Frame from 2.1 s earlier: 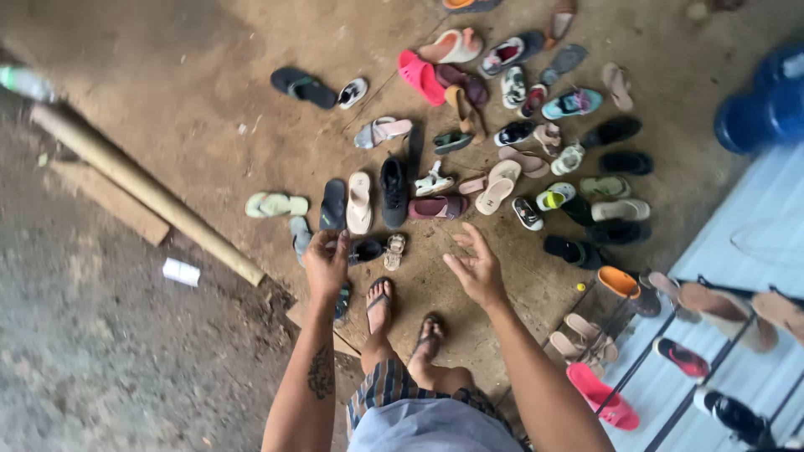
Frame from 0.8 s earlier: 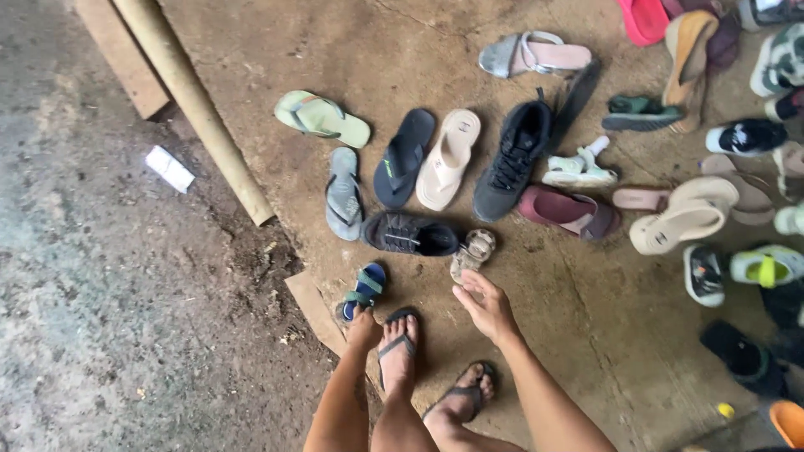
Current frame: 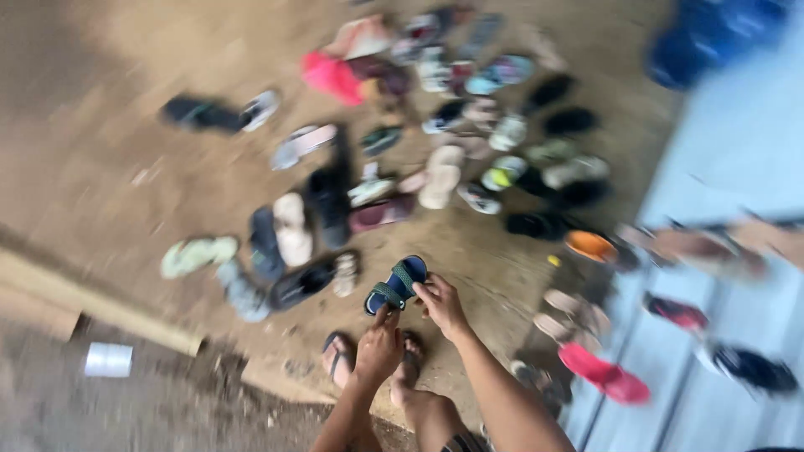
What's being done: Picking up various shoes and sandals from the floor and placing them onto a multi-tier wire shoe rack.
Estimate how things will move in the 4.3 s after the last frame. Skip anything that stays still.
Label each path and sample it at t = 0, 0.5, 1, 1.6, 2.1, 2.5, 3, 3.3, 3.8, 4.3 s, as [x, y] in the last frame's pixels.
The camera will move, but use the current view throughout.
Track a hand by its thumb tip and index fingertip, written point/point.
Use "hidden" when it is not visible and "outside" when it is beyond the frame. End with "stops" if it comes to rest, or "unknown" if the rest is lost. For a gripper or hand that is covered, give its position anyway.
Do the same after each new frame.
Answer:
small blue and green sandal: [396, 285] [540, 329] [606, 399] outside outside outside outside outside outside outside
left hand: [399, 333]/[397, 310] [487, 372]/[500, 342] [534, 391]/[560, 373] outside/[562, 451] outside outside [555, 451]/[574, 438] [552, 436]/[569, 425] [542, 421]/[557, 405] [529, 405]/[543, 383]
right hand: [415, 285]/[416, 278] [538, 336]/[536, 328] [570, 396]/[572, 392] outside outside outside outside outside outside outside

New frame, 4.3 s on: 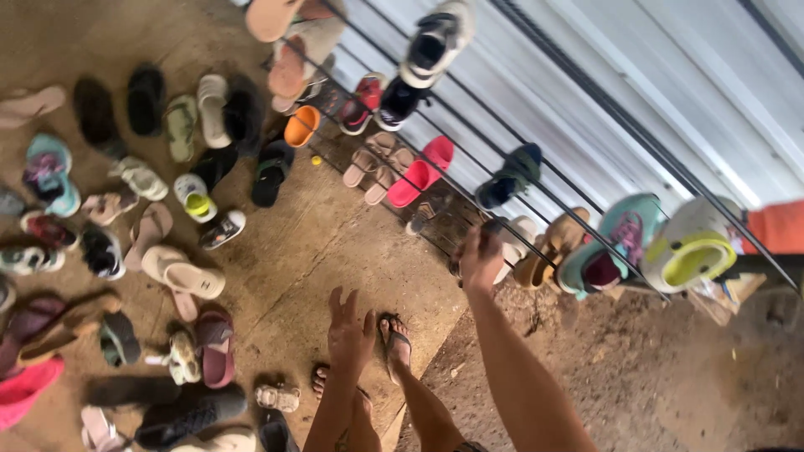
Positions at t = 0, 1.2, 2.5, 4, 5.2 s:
small beige strappy sandal: [278, 397] [278, 397] [295, 363] outside outside
left hand: [370, 311]/[353, 292] [277, 427]/[270, 442] [283, 393]/[289, 382] [467, 427]/[470, 380] [480, 405]/[482, 373]
right hand: [474, 225]/[471, 233] [230, 432]/[212, 419] [298, 400]/[287, 369] outside outside

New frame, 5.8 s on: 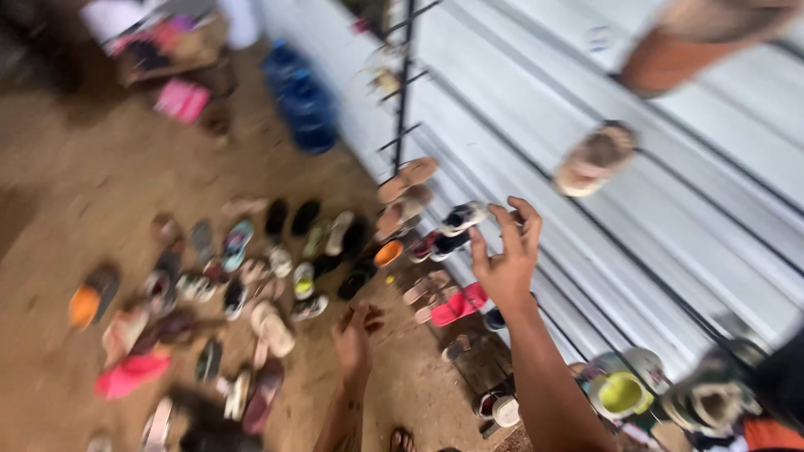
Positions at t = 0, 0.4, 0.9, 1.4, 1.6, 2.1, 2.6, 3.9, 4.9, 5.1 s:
black low-cut sneaker: outside outside outside outside outside outside outside [232, 314] [375, 256] [437, 254]
left hand: [364, 306]/[373, 310] [259, 361]/[269, 373] outside outside outside outside outside [247, 341]/[238, 331] [331, 287]/[338, 277] [354, 295]/[364, 282]
right hand: [472, 229]/[489, 207] [356, 276]/[357, 253] [236, 363]/[224, 339] outside/[181, 438] outside outside outside [261, 362]/[253, 310] [341, 321]/[359, 296] [388, 317]/[414, 301]

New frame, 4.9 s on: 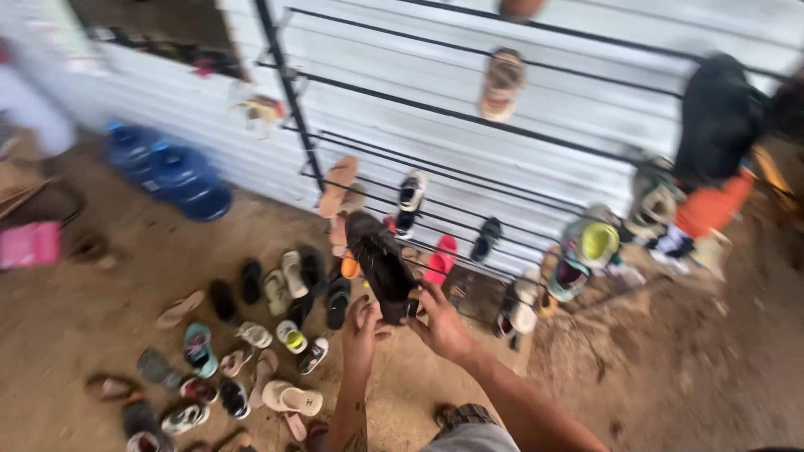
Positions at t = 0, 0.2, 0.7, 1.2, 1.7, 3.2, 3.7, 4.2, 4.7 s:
black low-cut sneaker: [381, 265] [428, 232] [491, 180] [505, 150] [499, 145] [516, 174] stops
left hand: [374, 306]/[368, 297] [396, 299]/[391, 287] [407, 291]/[404, 282] [387, 291]/[382, 281] [389, 287]/[384, 281] [302, 390]/[301, 392] outside outside outside
right hand: [405, 320]/[407, 294] [436, 293]/[447, 270] [485, 232]/[503, 213] [492, 195]/[513, 175] [487, 189]/[507, 170] [381, 302]/[379, 276] [327, 386]/[315, 364] outside outside

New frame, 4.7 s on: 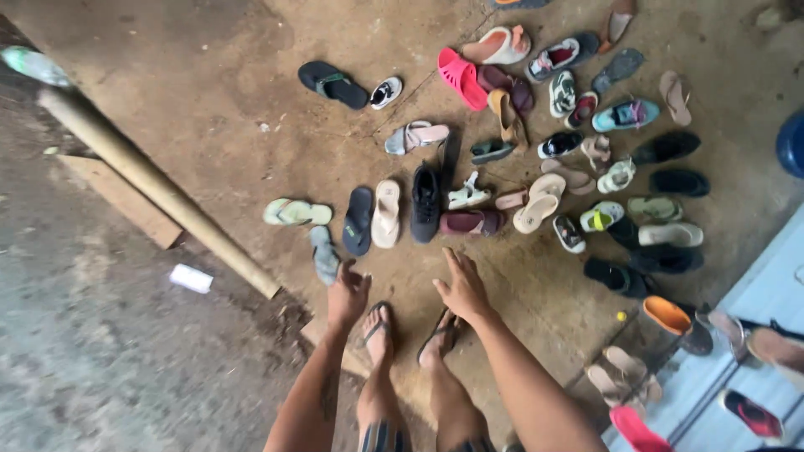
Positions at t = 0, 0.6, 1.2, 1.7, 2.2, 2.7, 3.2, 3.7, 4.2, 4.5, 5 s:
black high-top lace-up shoe: [425, 202] [425, 202] [441, 215] [514, 290] [607, 441] outside outside outside outside outside hidden
left hand: [365, 273]/[353, 260] [392, 242]/[374, 224] [405, 243]/[393, 225] [474, 279]/[489, 227] [560, 450]/[606, 405] outside outside outside outside outside outside
right hand: [437, 279]/[447, 245] [417, 205]/[423, 184] [436, 219]/[446, 219] [512, 309]/[544, 316] outside outside outside outside outside outside outside

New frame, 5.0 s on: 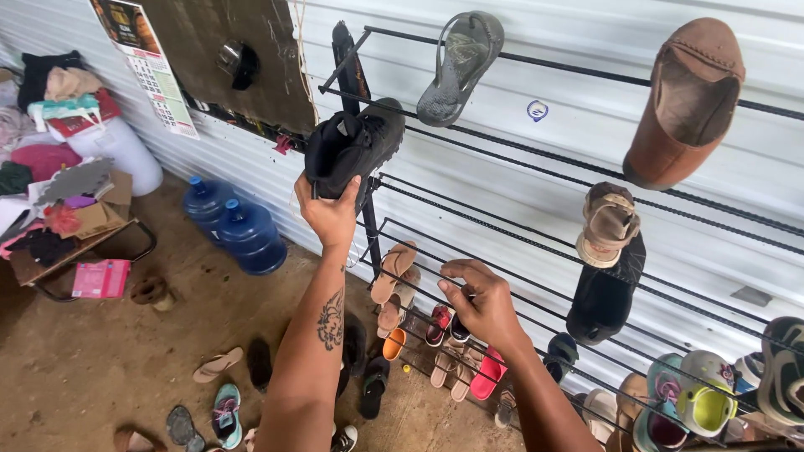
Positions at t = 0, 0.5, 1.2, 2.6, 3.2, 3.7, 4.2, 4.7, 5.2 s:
black high-top lace-up shoe: [354, 148] [355, 137] [364, 129] [372, 124] [372, 124] [372, 124] hidden hidden hidden
left hand: [357, 178]/[320, 164] [364, 171]/[330, 155] [374, 161]/[338, 148] [376, 178]/[338, 164] [316, 319]/[317, 318] outside outside outside outside
right hand: [442, 283]/[444, 272] [417, 273]/[418, 262] [435, 276]/[437, 267] [419, 268]/[417, 261] [368, 286]/[367, 281] [339, 373]/[334, 365] outside outside outside

